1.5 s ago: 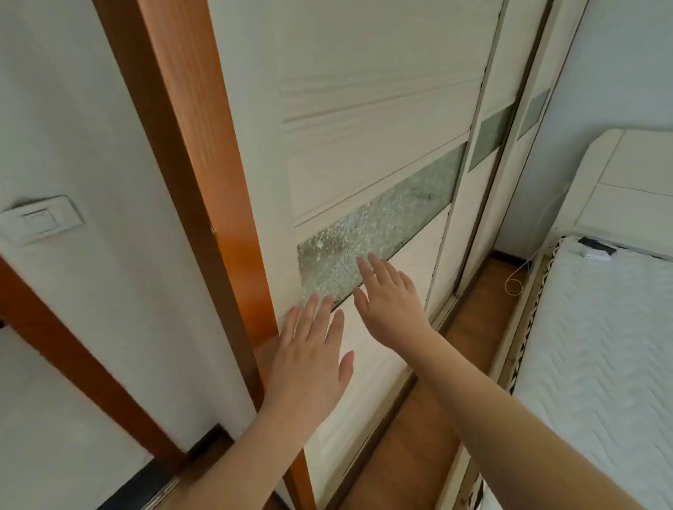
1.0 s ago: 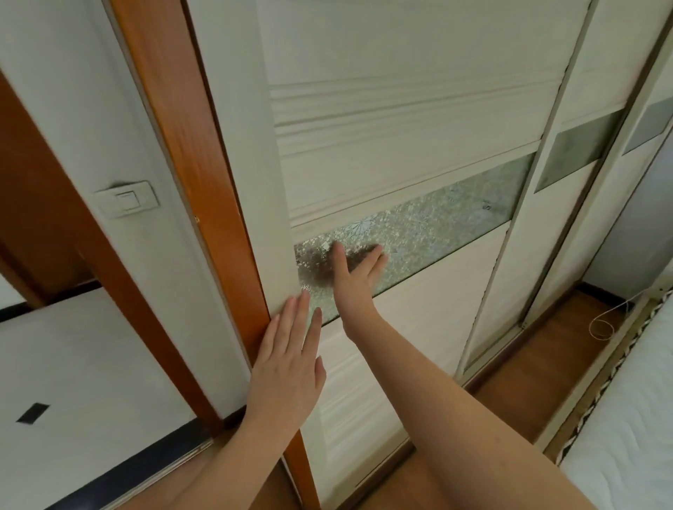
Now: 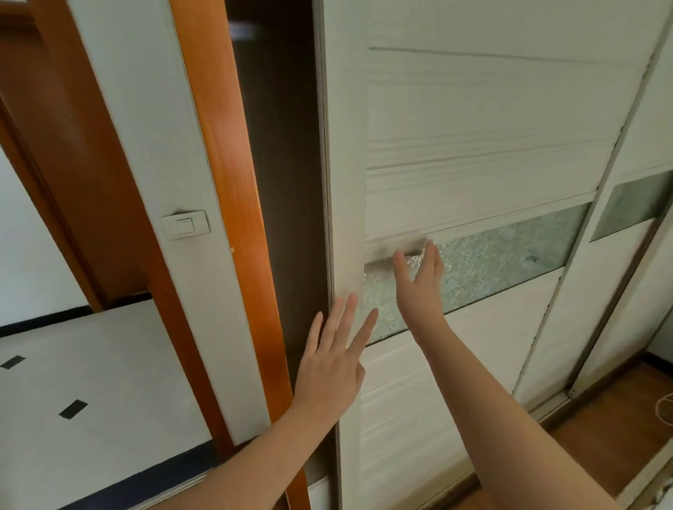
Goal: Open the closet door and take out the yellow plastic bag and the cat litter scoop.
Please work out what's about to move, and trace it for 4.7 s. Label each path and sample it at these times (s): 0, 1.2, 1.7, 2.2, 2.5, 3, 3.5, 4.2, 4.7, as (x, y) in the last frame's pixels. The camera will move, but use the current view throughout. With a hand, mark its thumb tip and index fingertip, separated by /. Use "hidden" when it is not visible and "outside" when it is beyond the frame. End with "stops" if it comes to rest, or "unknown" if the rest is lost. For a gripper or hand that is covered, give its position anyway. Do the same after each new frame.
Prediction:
white sliding closet door with glass strip: (478, 216) (457, 205) (487, 196) (519, 192) (556, 186) (593, 169) (615, 163) (637, 157) (494, 406)
left hand: (357, 355)/(365, 304) (375, 309)/(354, 260) (402, 302)/(394, 254) (452, 278)/(441, 245) (488, 265)/(474, 234) (527, 252)/(515, 229) (547, 237)/(544, 209) (562, 229)/(564, 202) (517, 227)/(516, 204)
right hand: (396, 251)/(429, 236) (348, 200)/(354, 151) (387, 190)/(401, 143) (432, 184)/(451, 144) (473, 177)/(492, 140) (507, 170)/(538, 136) (537, 166)/(570, 133) (556, 167)/(588, 132) (532, 180)/(561, 150)

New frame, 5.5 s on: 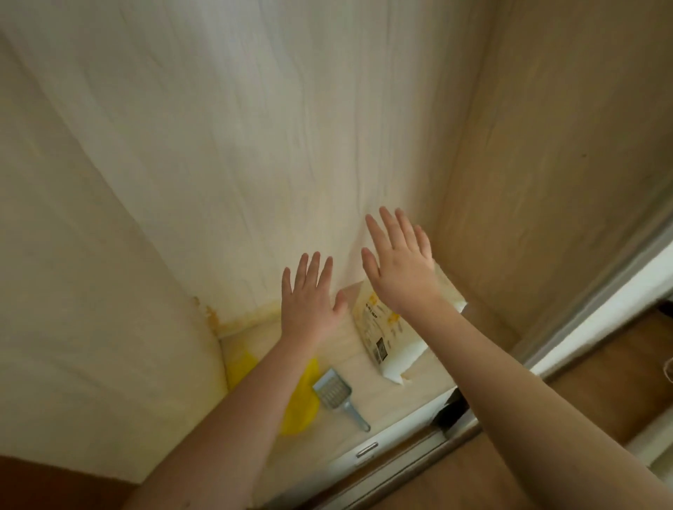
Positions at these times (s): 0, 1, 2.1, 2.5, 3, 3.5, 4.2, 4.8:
yellow plastic bag: (289, 394) (289, 394) (289, 394) (286, 377) (316, 365) (357, 368) (440, 384) (425, 431)
pale blue slotted litter scoop: (338, 395) (338, 395) (337, 397) (351, 393) (370, 386) (427, 394) (505, 407) (544, 454)
left hand: (342, 289)/(328, 257) (298, 388)/(279, 365) (278, 413)/(266, 418) (277, 417)/(286, 411) (302, 399)/(296, 399) (344, 414)/(340, 413) (376, 408)/(386, 418) (383, 438)/(380, 420)
right hand: (367, 247)/(372, 215) (343, 361)/(338, 339) (340, 412)/(348, 404) (352, 409)/(354, 413) (367, 398)/(358, 411) (394, 416)/(403, 426) (468, 426)/(471, 432) (525, 456)/(504, 460)

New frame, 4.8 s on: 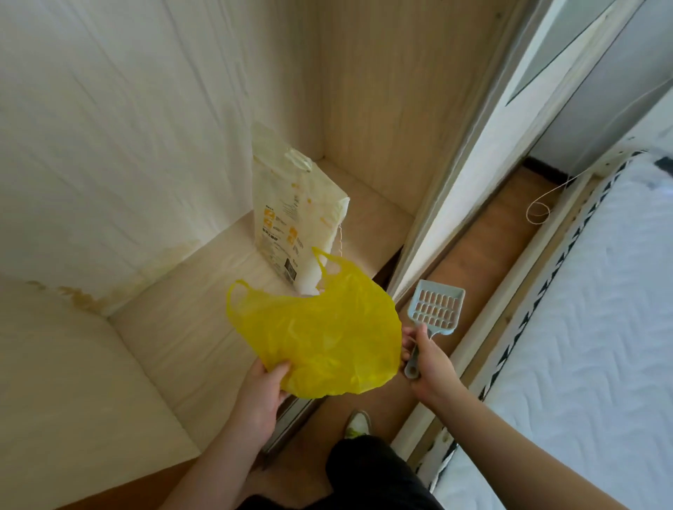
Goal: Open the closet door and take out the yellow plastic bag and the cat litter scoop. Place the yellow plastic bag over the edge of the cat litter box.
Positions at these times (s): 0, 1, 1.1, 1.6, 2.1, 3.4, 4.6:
yellow plastic bag: (326, 336) outside outside outside hidden hidden hidden
pale blue slotted litter scoop: (433, 315) outside outside outside hidden hidden hidden
left hand: (290, 357)/(286, 341) outside outside outside unknown
right hand: (418, 323)/(402, 332) outside outside outside unknown

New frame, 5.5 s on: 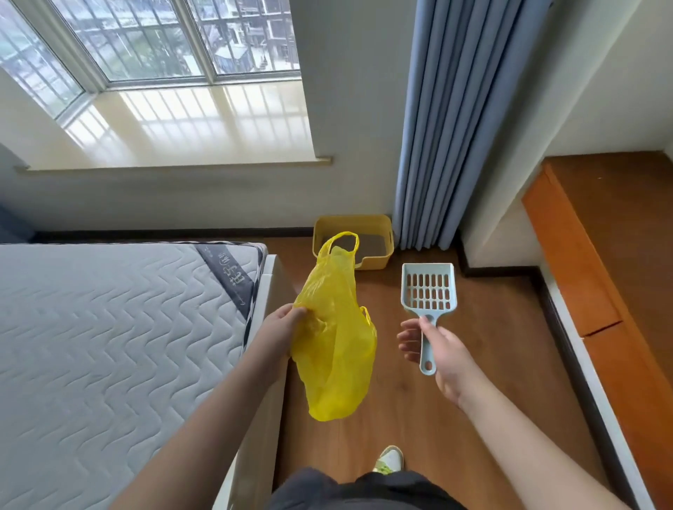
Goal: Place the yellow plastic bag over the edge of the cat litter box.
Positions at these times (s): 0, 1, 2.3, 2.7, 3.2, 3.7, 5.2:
yellow plastic bag: (334, 336) (298, 203) (340, 161) (348, 159) (345, 161) (350, 185) (350, 178)
pale blue slotted litter scoop: (428, 300) (359, 202) (359, 143) (372, 150) (418, 162) (374, 134) (383, 147)
left hand: (307, 306)/(313, 310) (299, 195)/(294, 203) (324, 152)/(332, 154) (342, 148)/(342, 153) (312, 135)/(321, 143) (352, 147)/(351, 155) (341, 195)/(344, 175)
right hand: (420, 318)/(402, 330) (353, 217)/(343, 220) (349, 164)/(359, 168) (361, 169)/(376, 169) (401, 181)/(401, 188) (353, 157)/(366, 143) (375, 164)/(377, 168)

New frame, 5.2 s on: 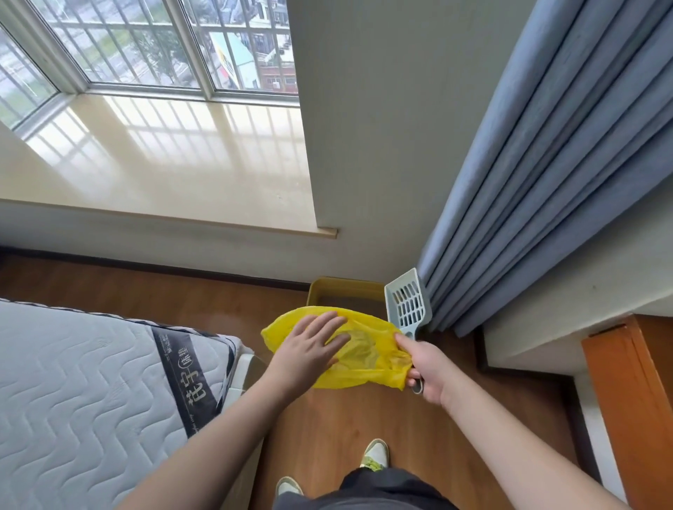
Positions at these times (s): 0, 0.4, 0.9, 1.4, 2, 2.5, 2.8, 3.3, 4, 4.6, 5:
yellow plastic bag: (352, 349) (354, 369) (350, 374) (322, 374) (335, 383) (339, 376) (336, 382) (332, 371) (338, 370) (334, 359) (331, 359)
pale blue slotted litter scoop: (408, 311) (415, 328) (408, 344) (374, 358) (378, 366) (385, 355) (355, 368) (338, 394) (349, 394) (350, 370) (349, 362)
left hand: (336, 364)/(345, 337) (329, 387)/(333, 325) (314, 368)/(344, 346) (303, 362)/(314, 347) (315, 387)/(324, 371) (316, 377)/(328, 359) (329, 373)/(333, 348) (325, 357)/(336, 348) (321, 376)/(315, 366) (319, 363)/(313, 364) (318, 362)/(311, 358)
right hand: (393, 334)/(395, 351) (398, 344)/(397, 356) (389, 359)/(382, 366) (356, 374)/(353, 380) (363, 382)/(363, 377) (382, 366)/(376, 364) (360, 371)/(363, 373) (353, 389)/(350, 384) (365, 385)/(370, 384) (364, 365)/(365, 365) (362, 361)/(363, 360)

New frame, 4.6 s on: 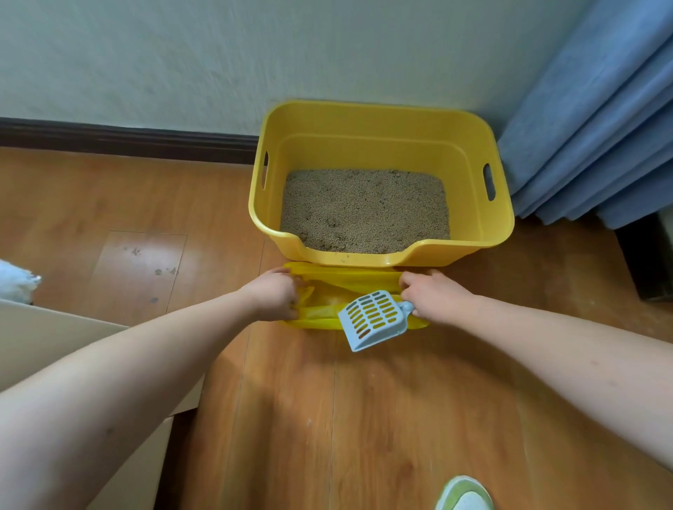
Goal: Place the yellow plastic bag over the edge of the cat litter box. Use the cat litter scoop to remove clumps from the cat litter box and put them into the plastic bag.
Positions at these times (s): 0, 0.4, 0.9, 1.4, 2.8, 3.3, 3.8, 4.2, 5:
yellow plastic bag: (334, 298) (328, 295) (331, 308) (327, 304) (355, 305) stops
pale blue slotted litter scoop: (376, 319) (373, 300) (372, 314) (370, 302) (430, 178) (429, 227) (390, 236) (353, 237) (339, 230)
left hand: (298, 310)/(284, 312) (294, 306)/(276, 297) (284, 331)/(322, 301) (315, 298)/(301, 290) (331, 259)/(335, 246) (304, 220)/(284, 181) (314, 227)/(293, 184) (315, 249)/(295, 183) (315, 249)/(295, 178)
right hand: (411, 305)/(411, 304) (407, 296)/(407, 294) (400, 330)/(409, 299) (398, 304)/(408, 293) (448, 193)/(451, 203) (442, 221)/(457, 226) (405, 232)/(411, 242) (376, 235)/(369, 232) (364, 228)/(362, 235)

